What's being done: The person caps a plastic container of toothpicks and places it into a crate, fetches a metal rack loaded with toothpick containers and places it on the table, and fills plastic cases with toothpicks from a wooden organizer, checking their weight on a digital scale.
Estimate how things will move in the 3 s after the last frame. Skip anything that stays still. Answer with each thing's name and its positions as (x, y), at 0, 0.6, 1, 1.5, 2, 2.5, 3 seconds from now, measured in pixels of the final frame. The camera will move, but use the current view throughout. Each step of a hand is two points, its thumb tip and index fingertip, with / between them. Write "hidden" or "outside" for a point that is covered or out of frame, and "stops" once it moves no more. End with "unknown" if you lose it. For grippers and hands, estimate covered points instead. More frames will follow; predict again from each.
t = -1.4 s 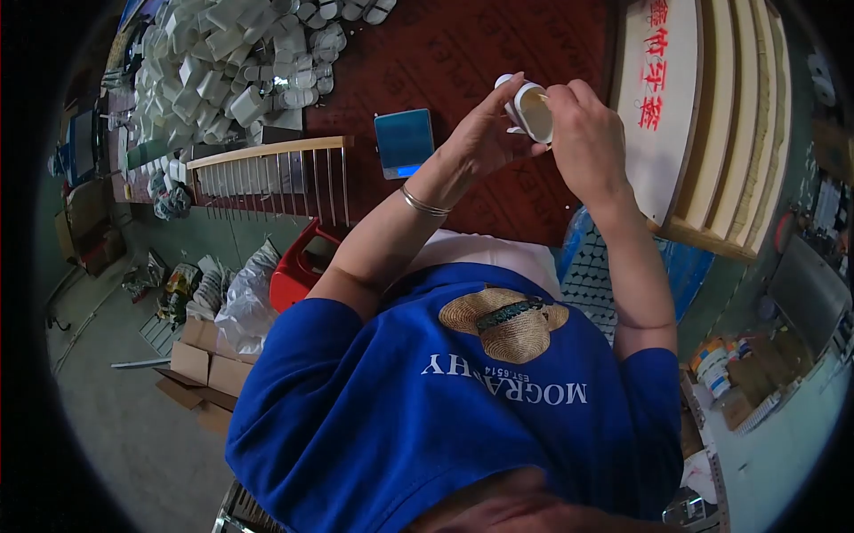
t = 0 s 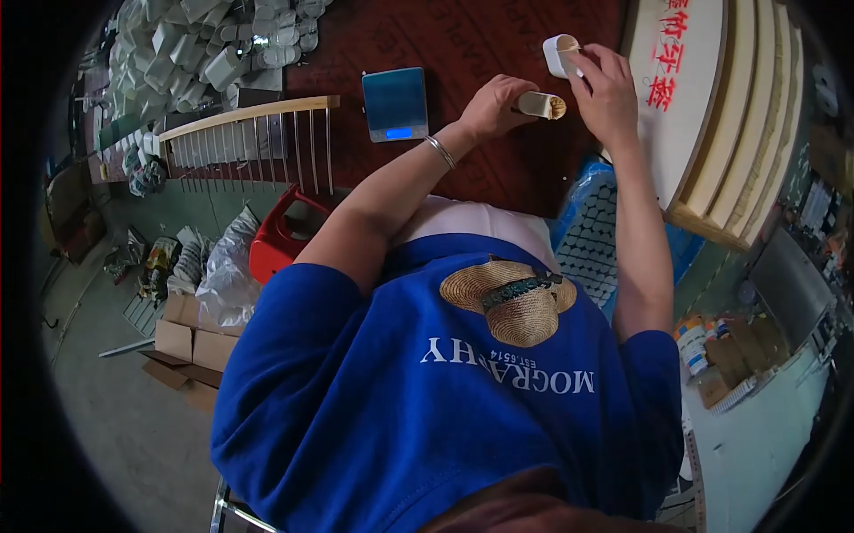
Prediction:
plastic case full of toothpicks: (540, 105) (533, 113) (543, 115) (541, 104) (509, 99) stops
left hand: (533, 121)/(536, 90) (532, 123)/(544, 98) (537, 124)/(551, 97) (525, 112)/(534, 86) (493, 112)/(494, 82) stops
right hand: (576, 75)/(577, 48) (553, 125)/(556, 122) (561, 129)/(562, 128) (576, 119)/(576, 113) (574, 39)/(577, 37) (526, 129)/(520, 120) (530, 125)/(527, 110)

